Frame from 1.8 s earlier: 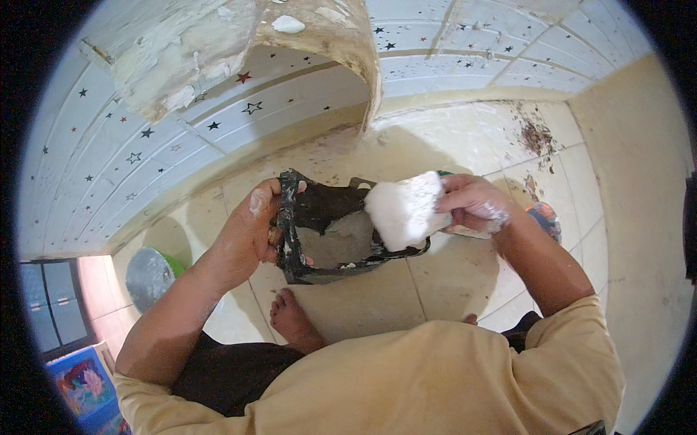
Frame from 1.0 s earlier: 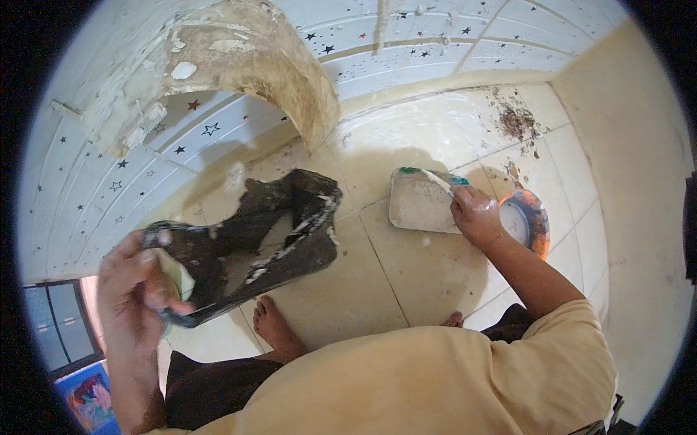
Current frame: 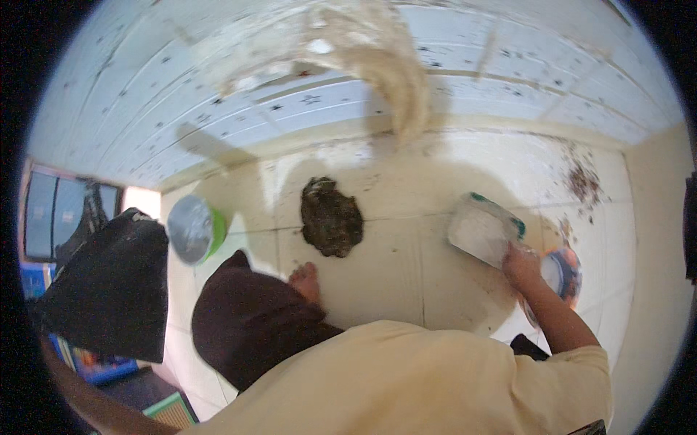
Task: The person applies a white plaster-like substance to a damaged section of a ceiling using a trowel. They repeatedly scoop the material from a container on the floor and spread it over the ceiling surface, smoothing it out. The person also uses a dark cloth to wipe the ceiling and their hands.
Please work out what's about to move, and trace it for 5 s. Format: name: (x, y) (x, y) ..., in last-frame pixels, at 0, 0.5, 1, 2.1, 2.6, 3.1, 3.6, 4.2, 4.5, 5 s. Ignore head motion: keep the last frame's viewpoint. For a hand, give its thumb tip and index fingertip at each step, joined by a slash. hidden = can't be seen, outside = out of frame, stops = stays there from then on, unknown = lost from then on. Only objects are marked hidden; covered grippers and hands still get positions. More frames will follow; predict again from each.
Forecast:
black plastic bag of powder: (111, 283) (160, 355) hidden hidden hidden hidden hidden hidden hidden hidden
wide white plaster scraper: (497, 250) (487, 224) (473, 239) (501, 233) (488, 228) (489, 228) (487, 226) (498, 236) (490, 227) (486, 224)
left hand: (137, 299)/(136, 290) (82, 355)/(87, 350) (153, 337)/(156, 338) (436, 199)/(433, 203) (448, 221)/(444, 215) (445, 232)/(445, 231) stops
right hand: (507, 257)/(510, 247) (498, 239)/(497, 231) (489, 249)/(487, 243) (498, 244)/(498, 242) (475, 241)/(476, 240) (481, 241)/(481, 241) (473, 241)/(474, 240) (495, 243)/(497, 242) (474, 242)/(475, 240) (477, 237)/(477, 236)

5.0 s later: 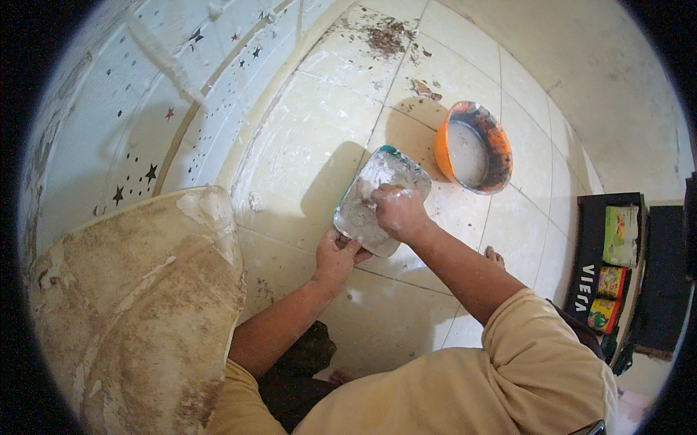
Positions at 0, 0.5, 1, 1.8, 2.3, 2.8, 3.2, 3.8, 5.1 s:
wide white plaster scraper: (377, 179) (388, 171) (379, 191) (380, 172) (374, 179) (380, 180) (380, 171) stops
right hand: (385, 200)/(383, 198) (398, 191)/(398, 188) (389, 219)/(386, 217) (393, 193)/(390, 188) (381, 203)/(380, 200) (385, 213)/(386, 205) (385, 196)/(382, 186) (397, 176)/(394, 171) (396, 186)/(398, 179)

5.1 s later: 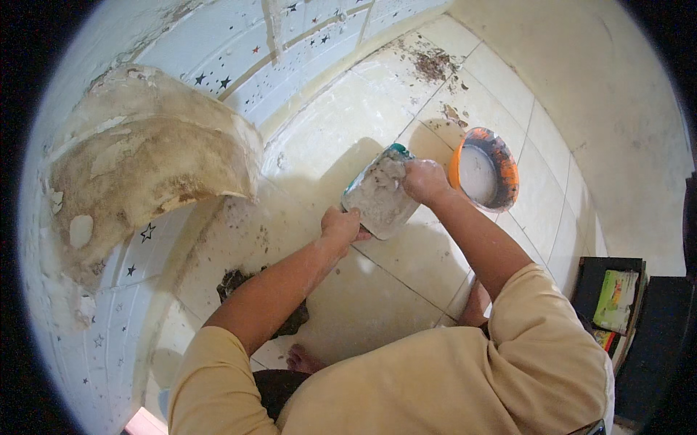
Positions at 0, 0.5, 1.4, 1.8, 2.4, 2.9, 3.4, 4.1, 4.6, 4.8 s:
wide white plaster scraper: (399, 170) (392, 167) (389, 176) (401, 190) (396, 197) (406, 197) (398, 172) (403, 189) (412, 189) (413, 187)
left hand: (355, 211)/(353, 217) (357, 211)/(356, 214) (356, 215)/(359, 218) (361, 229)/(358, 225) (382, 221)/(372, 221) (371, 218)/(365, 216) (367, 220)/(360, 223) (365, 221)/(361, 216) (348, 217)/(343, 224) (351, 216)/(342, 207)
right hand: (406, 186)/(409, 181) (393, 188)/(397, 187) (391, 207)/(393, 202) (405, 197)/(409, 193) (399, 200)/(399, 199) (414, 196)/(407, 192) (402, 193)/(407, 194) (412, 192)/(407, 187) (427, 191)/(417, 185) (427, 190)/(416, 181)

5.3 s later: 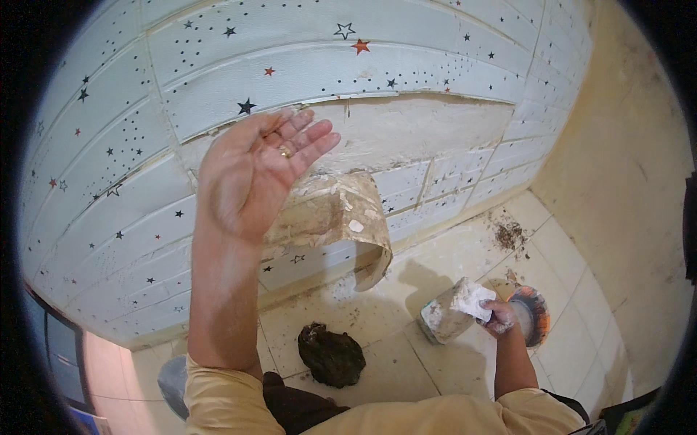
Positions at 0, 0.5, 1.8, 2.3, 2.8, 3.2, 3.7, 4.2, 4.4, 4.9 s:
wide white plaster scraper: (474, 300) (474, 296) (457, 167) (386, 88) (272, 89) (209, 172) (365, 70) (466, 82) (430, 89) (453, 81)
small putty knife: (290, 112) (343, 107) hidden hidden hidden hidden hidden hidden hidden hidden
long peeling strip of star wallpaper: (348, 78) (350, 78) (347, 28) (342, 25) (341, 23) (345, 23) (347, 21) (350, 24) (353, 26) (346, 22)
left hand: (272, 113)/(298, 117) (333, 98)/(341, 107) (284, 40)/(307, 13) (259, 45)/(291, 17) (244, 47)/(283, 21) (243, 49)/(281, 19) (239, 52)/(283, 18) (247, 53)/(276, 21) stops
right hand: (483, 303)/(474, 296) (485, 298)/(479, 292) (478, 176)/(467, 170) (371, 104)/(403, 79) (268, 113)/(284, 76) (230, 174)/(222, 153) (376, 75)/(378, 75) (477, 85)/(478, 88) (444, 91)/(446, 94) (461, 86)/(466, 93)

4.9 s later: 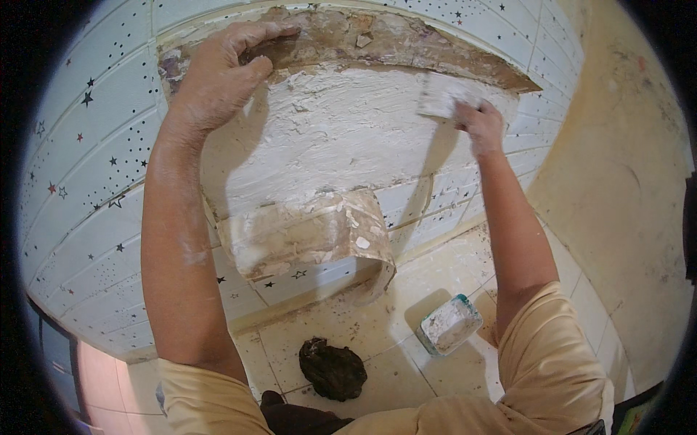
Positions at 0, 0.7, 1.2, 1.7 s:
wide white plaster scraper: (451, 98) (334, 88) (422, 113) (437, 93)
long peeling strip of star wallpaper: (348, 38) (346, 34) (351, 37) (375, 38)
left hand: (260, 65)/(288, 30) (243, 63)/(271, 34) (251, 62)/(282, 29) (250, 64)/(282, 27)
right hand: (459, 104)/(463, 109) (354, 95)/(375, 99) (439, 109)/(444, 122) (450, 101)/(458, 110)

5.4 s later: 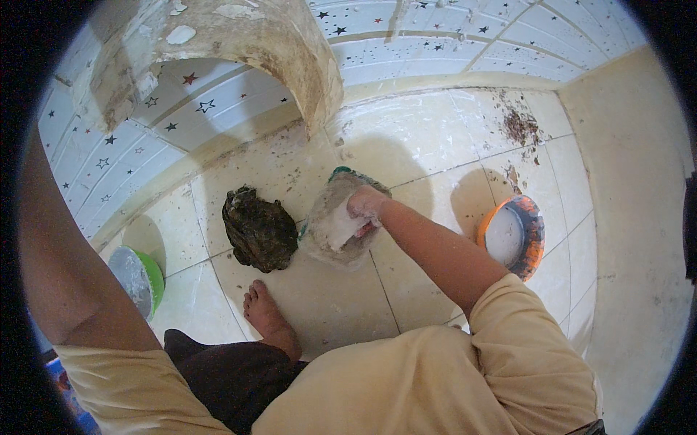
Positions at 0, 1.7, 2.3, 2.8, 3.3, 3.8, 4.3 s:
wide white plaster scraper: (344, 223) (373, 160) hidden hidden hidden hidden hidden
green rectangular plaster tray: (342, 219) (319, 231) stops
right hand: (366, 226)/(361, 218) (410, 157)/(381, 136) unknown

